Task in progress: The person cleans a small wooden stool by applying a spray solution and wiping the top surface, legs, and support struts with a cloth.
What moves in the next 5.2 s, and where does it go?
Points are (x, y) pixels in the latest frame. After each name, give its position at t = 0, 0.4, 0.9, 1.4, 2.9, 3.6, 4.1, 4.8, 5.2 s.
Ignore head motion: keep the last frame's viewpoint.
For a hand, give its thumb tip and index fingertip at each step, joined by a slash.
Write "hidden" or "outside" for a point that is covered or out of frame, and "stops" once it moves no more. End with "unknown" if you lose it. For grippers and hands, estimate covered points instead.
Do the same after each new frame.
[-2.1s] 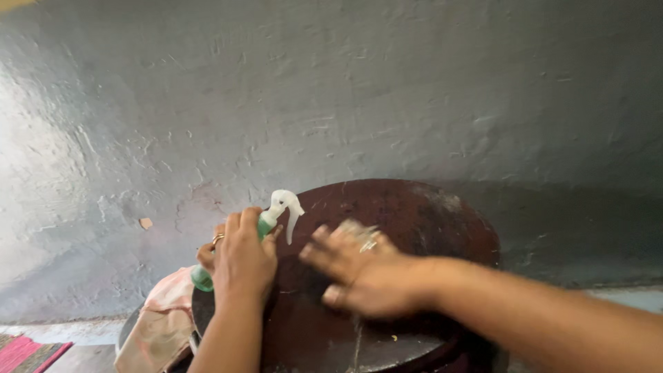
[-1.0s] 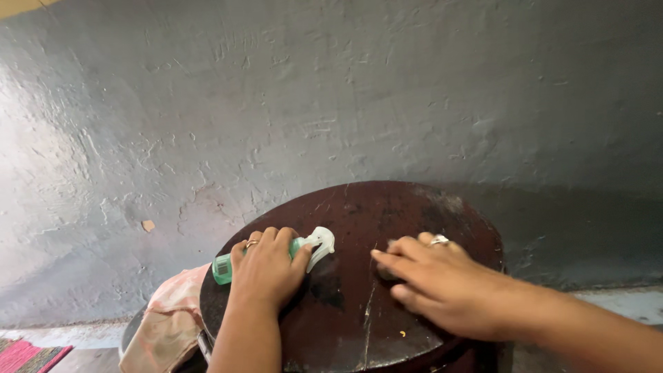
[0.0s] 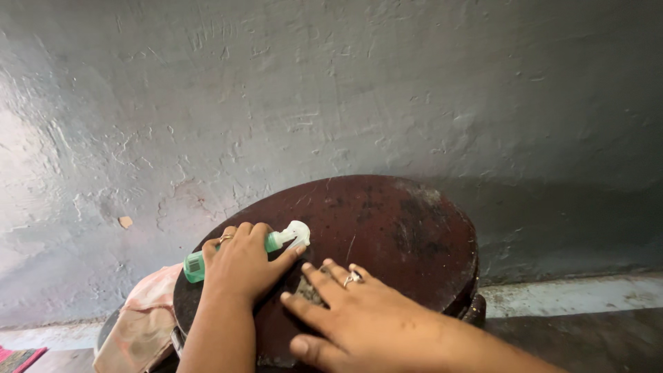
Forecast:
green spray bottle with white trigger: (251, 250) (251, 250) (251, 249) (251, 248) (249, 286) (263, 277) (250, 275) outside outside
small grey-brown cleaning rag: (319, 290) (422, 258) (326, 302) (421, 260) (415, 237) (349, 279) (370, 275) (534, 343) (486, 346)
left hand: (302, 250)/(268, 240) (302, 249)/(268, 240) (302, 247)/(269, 238) (301, 247)/(268, 241) (312, 272)/(266, 258) (317, 264)/(278, 253) (310, 251)/(257, 241) outside outside
right hand: (301, 343)/(293, 296) (418, 273)/(394, 246) (319, 347)/(309, 305) (414, 263)/(391, 245) (387, 251)/(384, 224) (316, 340)/(320, 264) (359, 324)/(348, 272) (533, 330)/(516, 315) (486, 329)/(468, 319)

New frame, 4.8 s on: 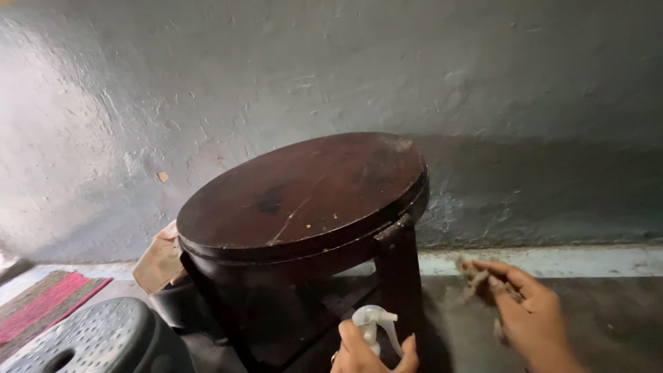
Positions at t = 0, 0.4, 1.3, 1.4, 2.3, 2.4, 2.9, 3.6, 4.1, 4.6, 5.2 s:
green spray bottle with white trigger: (371, 350) (380, 337) (355, 344) (364, 346) outside outside outside outside stops
small grey-brown cleaning rag: (484, 288) (443, 291) (432, 313) (429, 314) (420, 345) (420, 344) (424, 348) (448, 301) (416, 311) (412, 323) (390, 312)
left hand: (408, 337)/(359, 313) (400, 327)/(358, 311) (378, 321)/(327, 327) (382, 331)/(339, 334) (408, 364)/(360, 363) (395, 371)/(354, 367) outside outside (430, 342)/(407, 330) (406, 347)/(408, 347) (380, 323)/(373, 321)
right hand: (484, 277)/(472, 263) (444, 276)/(431, 267) (442, 279)/(429, 268) (439, 278)/(424, 267) (418, 339)/(421, 298) (417, 339)/(430, 297) (417, 362)/(428, 296) (437, 310)/(445, 279) (428, 322)/(434, 293) (419, 329)/(428, 289) (424, 312)/(430, 277)

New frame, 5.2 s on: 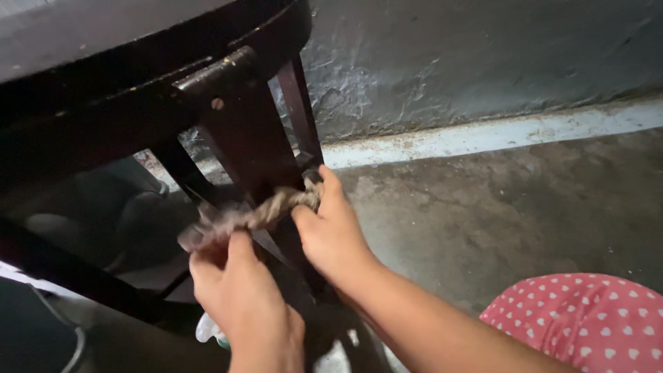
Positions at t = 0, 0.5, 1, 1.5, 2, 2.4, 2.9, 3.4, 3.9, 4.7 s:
small grey-brown cleaning rag: (255, 214) (259, 180) (290, 243) (259, 180) (269, 166) (271, 183) (299, 242) (314, 266) (309, 269) (236, 179)
left hand: (239, 230)/(233, 230) (213, 161)/(194, 138) (288, 226)/(259, 223) (206, 187)/(200, 153) (247, 169)/(211, 143) (254, 177)/(220, 167) (295, 257)/(275, 240) (314, 278)/(295, 262) (303, 280)/(302, 273) (200, 192)/(204, 186)
right hand: (298, 207)/(310, 164) (256, 143)/(257, 101) (295, 216)/(290, 203) (272, 177)/(256, 106) (280, 171)/(278, 100) (280, 202)/(278, 178) (305, 248)/(299, 214) (315, 263)/(326, 237) (311, 253)/(320, 261) (221, 215)/(254, 120)

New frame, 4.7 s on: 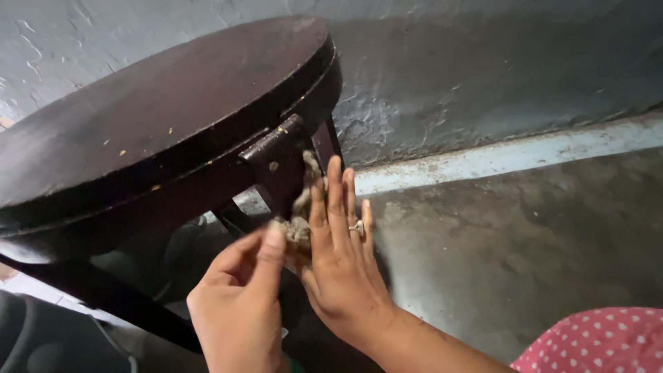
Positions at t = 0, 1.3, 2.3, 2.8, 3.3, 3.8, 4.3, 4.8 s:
small grey-brown cleaning rag: (300, 220) (336, 214) (355, 230) (381, 291) (354, 324) (354, 327) (355, 282) (350, 262)
left hand: (271, 232)/(269, 224) (318, 198)/(283, 196) (313, 261)/(298, 258) (322, 287)/(301, 278) (303, 332)/(279, 297) (247, 347)/(259, 324) (236, 366)/(239, 345) (195, 215)/(217, 221)
right hand: (288, 251)/(320, 172) (348, 184)/(320, 167) (355, 151)/(320, 176) (381, 236)/(378, 269) (368, 338)/(379, 312) (361, 341)/(369, 329) (370, 255)/(366, 262) (346, 235)/(337, 202)

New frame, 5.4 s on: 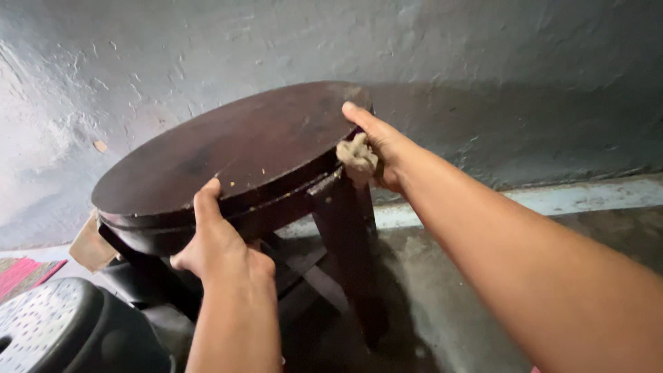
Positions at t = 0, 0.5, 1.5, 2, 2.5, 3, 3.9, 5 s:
green spray bottle with white trigger: (293, 365) (293, 365) (293, 365) (293, 365) (293, 365) outside (174, 322) (145, 332)
small grey-brown cleaning rag: (357, 159) (376, 183) (418, 163) (405, 172) (283, 282) (260, 303) (260, 302) (174, 272)
dark round wooden stool: (249, 207) (249, 212) (294, 205) (299, 198) (306, 193) stops
left hand: (214, 179)/(179, 235) (212, 210)/(178, 261) (258, 175)/(221, 229) (261, 185)/(238, 225) (245, 322)/(209, 318) (275, 349)/(271, 337) (191, 290)/(205, 310) (153, 307)/(187, 307)
right hand: (338, 94)/(359, 147) (363, 125)/(358, 139) (391, 112)/(394, 143) (423, 126)/(424, 161) (289, 256)/(308, 260) (265, 287)/(279, 289) (268, 282)/(277, 286) (175, 285)/(160, 261)

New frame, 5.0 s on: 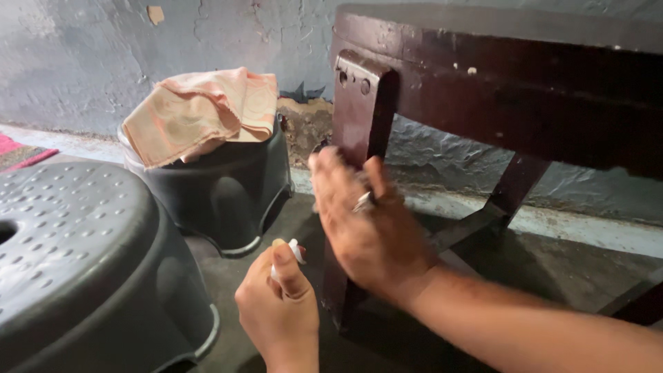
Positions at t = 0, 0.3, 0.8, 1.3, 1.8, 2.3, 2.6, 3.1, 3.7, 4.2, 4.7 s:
green spray bottle with white trigger: (286, 278) (280, 283) (268, 287) (272, 295) (287, 289) (284, 287) (288, 285) (290, 283) (296, 290) (306, 297) (298, 302)
small grey-brown cleaning rag: (331, 192) (331, 230) (330, 275) (329, 306) (326, 229) (369, 263) (363, 236) (325, 203) (320, 221) (345, 256) (329, 280)
left hand: (277, 238)/(296, 253) (280, 238)/(289, 254) (258, 243)/(279, 266) (268, 248)/(283, 268) (287, 247)/(296, 274) (281, 245)/(294, 264) (283, 245)/(298, 264) (282, 247)/(298, 265) (291, 249)/(309, 276) (311, 251)/(299, 271) (300, 252)/(299, 274)
right hand: (326, 214)/(314, 167) (334, 314)/(321, 278) (317, 212)/(316, 171) (336, 338)/(321, 305) (342, 244)/(326, 221) (392, 265)/(382, 252) (394, 176)/(366, 182) (354, 173)/(325, 203) (361, 213)/(347, 199) (365, 272)/(372, 228) (341, 288)/(345, 273)

